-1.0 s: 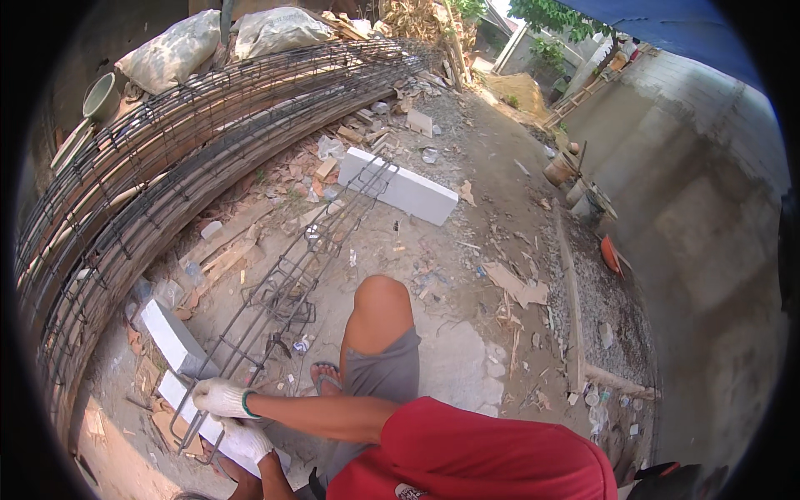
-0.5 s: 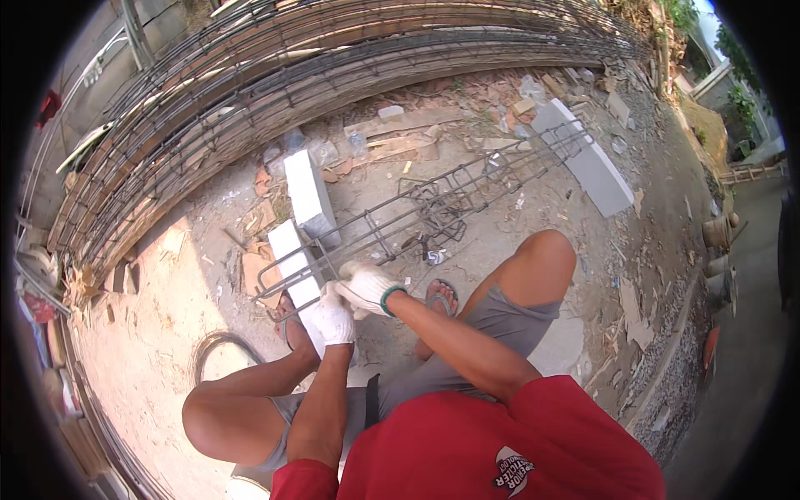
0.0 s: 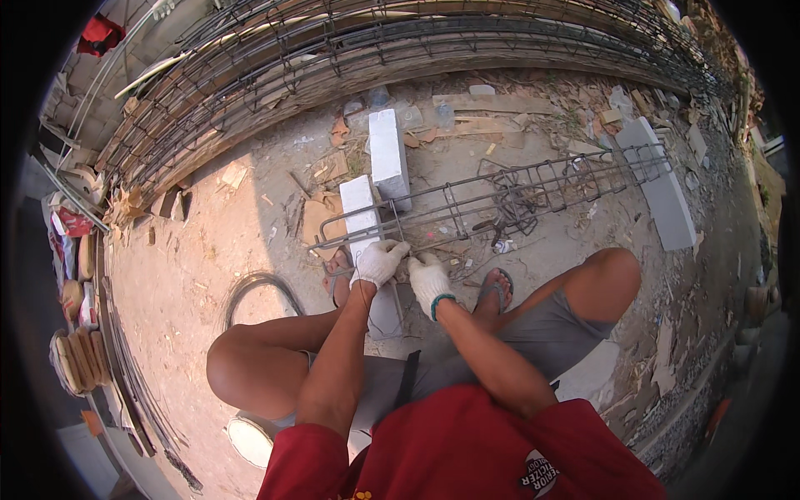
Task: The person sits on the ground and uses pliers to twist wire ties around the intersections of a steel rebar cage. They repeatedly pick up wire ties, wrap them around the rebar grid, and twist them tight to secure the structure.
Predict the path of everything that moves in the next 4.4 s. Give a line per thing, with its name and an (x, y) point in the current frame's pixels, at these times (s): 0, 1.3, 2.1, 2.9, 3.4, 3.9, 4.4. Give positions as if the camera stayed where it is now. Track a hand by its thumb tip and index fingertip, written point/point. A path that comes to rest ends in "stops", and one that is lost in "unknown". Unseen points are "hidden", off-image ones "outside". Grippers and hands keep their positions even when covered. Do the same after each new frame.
metal pliers with red and black handles: (488, 227) (488, 227) (497, 220) (430, 293) (432, 291) (433, 280) (430, 280)
thin tie wire: (414, 254) (409, 260) (427, 251) (423, 259) (434, 264) (429, 260) (426, 262)
right hand: (413, 259)/(413, 260) (464, 258)/(472, 262) (482, 225)/(490, 215) (412, 301)/(412, 293) (449, 314)/(441, 282) (443, 308)/(437, 285) (436, 298)/(432, 292)

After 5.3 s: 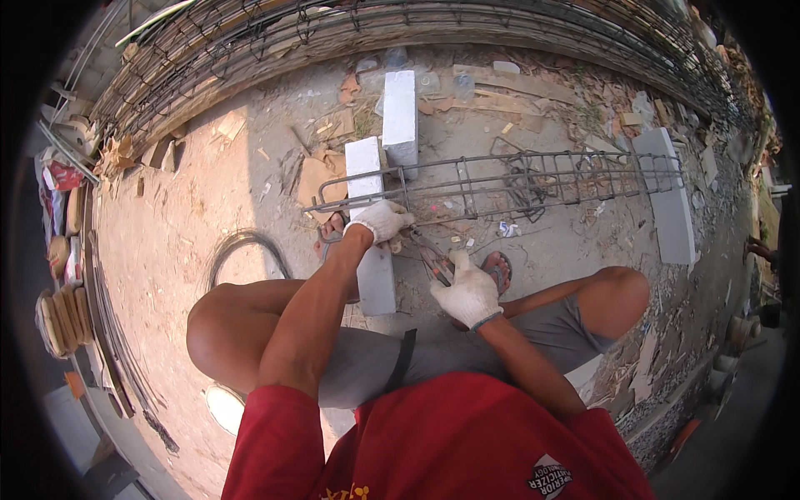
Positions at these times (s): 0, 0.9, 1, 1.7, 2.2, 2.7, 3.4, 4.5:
metal pliers with red and black handles: (434, 259) (429, 275) (422, 267) (428, 270) (431, 264) (432, 262) (437, 268) (477, 267)
left hand: (411, 219)/(407, 224) (408, 219)/(403, 226) (405, 217)/(401, 224) (403, 217)/(399, 225) (406, 218)/(402, 224) (411, 219)/(408, 222) (409, 217)/(405, 220) (414, 206)/(395, 208)
right hand: (439, 279)/(453, 259) (418, 290)/(411, 288) (423, 288)/(431, 281) (418, 302)/(419, 303) (432, 290)/(449, 285) (442, 297)/(454, 279) (446, 281)/(445, 293) (477, 298)/(472, 298)

